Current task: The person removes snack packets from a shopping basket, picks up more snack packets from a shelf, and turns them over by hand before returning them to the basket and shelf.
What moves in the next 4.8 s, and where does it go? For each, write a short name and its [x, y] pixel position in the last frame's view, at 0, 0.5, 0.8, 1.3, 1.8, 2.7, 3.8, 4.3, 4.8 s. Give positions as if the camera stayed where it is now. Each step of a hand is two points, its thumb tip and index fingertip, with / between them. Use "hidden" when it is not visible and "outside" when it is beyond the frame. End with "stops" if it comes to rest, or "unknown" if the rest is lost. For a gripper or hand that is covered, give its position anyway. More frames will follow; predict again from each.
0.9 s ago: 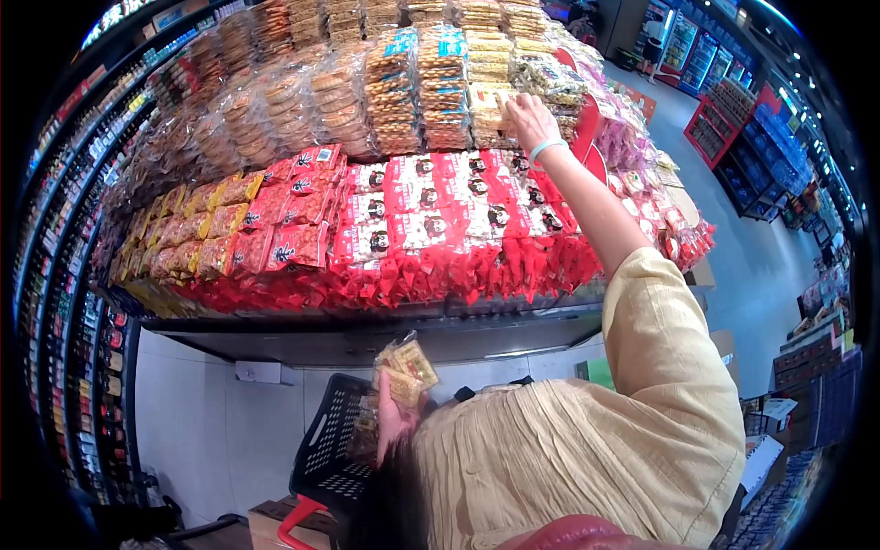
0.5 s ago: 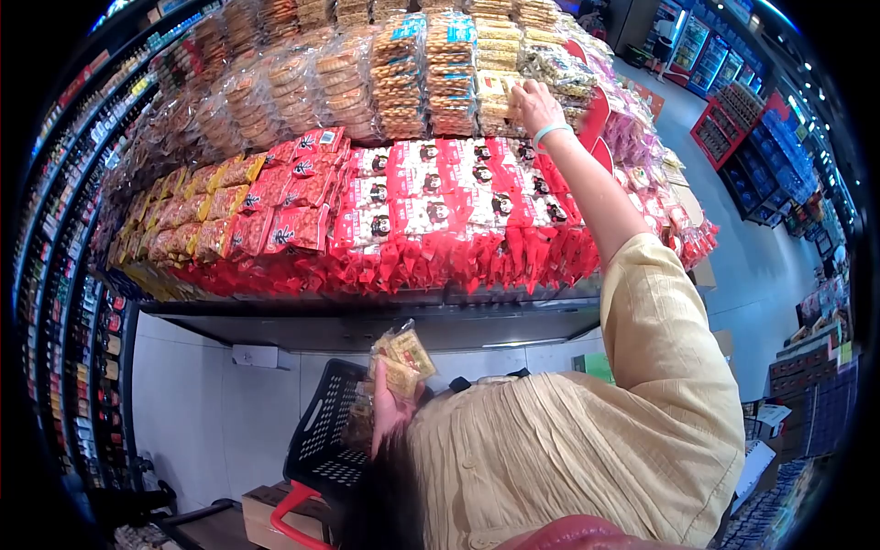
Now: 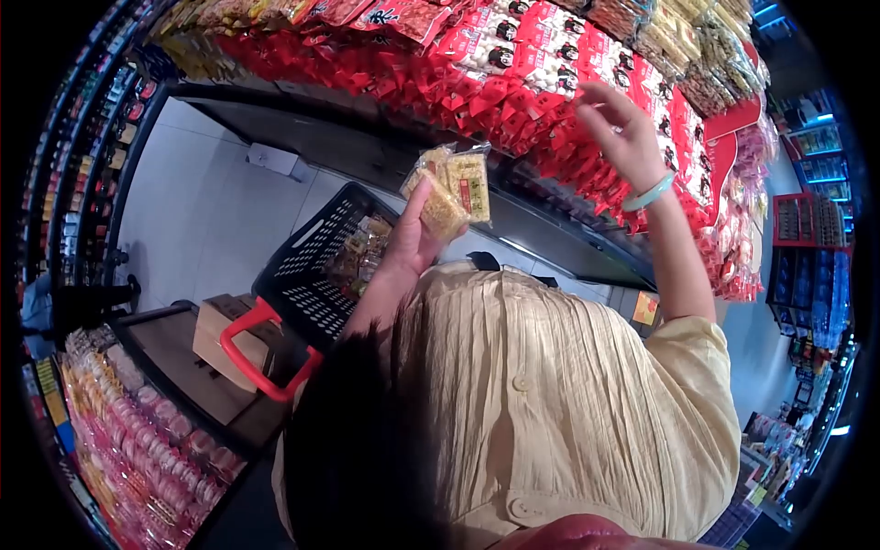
yellow snack bar in clear wrapper: [469, 186] [506, 175] [537, 162] [573, 140] [643, 81] [683, 1] [687, 2] [679, 2] hidden
yellow snack bar in clear wrapper: [436, 206] [466, 194] [489, 192] [504, 191] [491, 189] [502, 192] [505, 194] [507, 199] [504, 186]
yellow snack bar in clear wrapper: [435, 165] [469, 147] [498, 140] [518, 130] [506, 132] [505, 148] [511, 147] [511, 152] [504, 136]
left hand: [423, 179]/[447, 175] [451, 161]/[481, 153] [475, 154]/[513, 151] [493, 154]/[521, 136] [468, 152]/[517, 145] [490, 165]/[511, 164] [501, 165]/[516, 164] [503, 170]/[517, 170] [504, 159]/[513, 157]
right hand: [587, 109]/[586, 85] [575, 152]/[583, 125] [538, 190]/[556, 145] [552, 174]/[604, 116] [633, 105]/[659, 73] [687, 20]/[687, 12] [700, 18]/outside [689, 14]/[687, 3] [708, 6]/outside

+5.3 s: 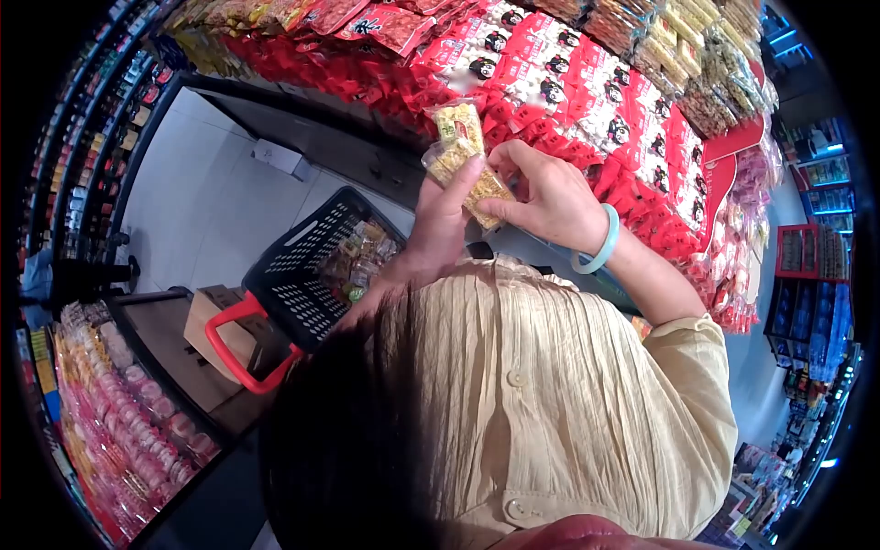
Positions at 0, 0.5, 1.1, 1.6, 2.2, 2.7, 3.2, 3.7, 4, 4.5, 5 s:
yellow snack bar in clear wrapper: [470, 183] [476, 174] [483, 165] [516, 149] [532, 177] [542, 218] [693, 46] [694, 35] [689, 31] [688, 23] [689, 31]
yellow snack bar in clear wrapper: [459, 128] [438, 128] [448, 122] [452, 124] [494, 130] [535, 163] [493, 150] [468, 161] [465, 162] [470, 166] [471, 171]
left hand: [472, 158]/[484, 147] [438, 166]/[455, 142] [450, 160]/[468, 137] [460, 150]/[463, 125] [509, 175]/[499, 126] [525, 189]/[539, 170] [481, 158]/[501, 164] [458, 172]/[475, 172] [456, 174]/[473, 172] [463, 176]/[478, 178] [464, 180]/[478, 180]
right hand: [489, 205]/[506, 162] [501, 201]/[503, 163] [509, 197]/[507, 173] [516, 182]/[548, 123] [551, 205]/[557, 142] [577, 226]/[561, 191] [701, 67]/[713, 67] [696, 47]/[698, 39] [692, 47]/[695, 36] [683, 41]/[684, 34] [670, 44]/[671, 39]

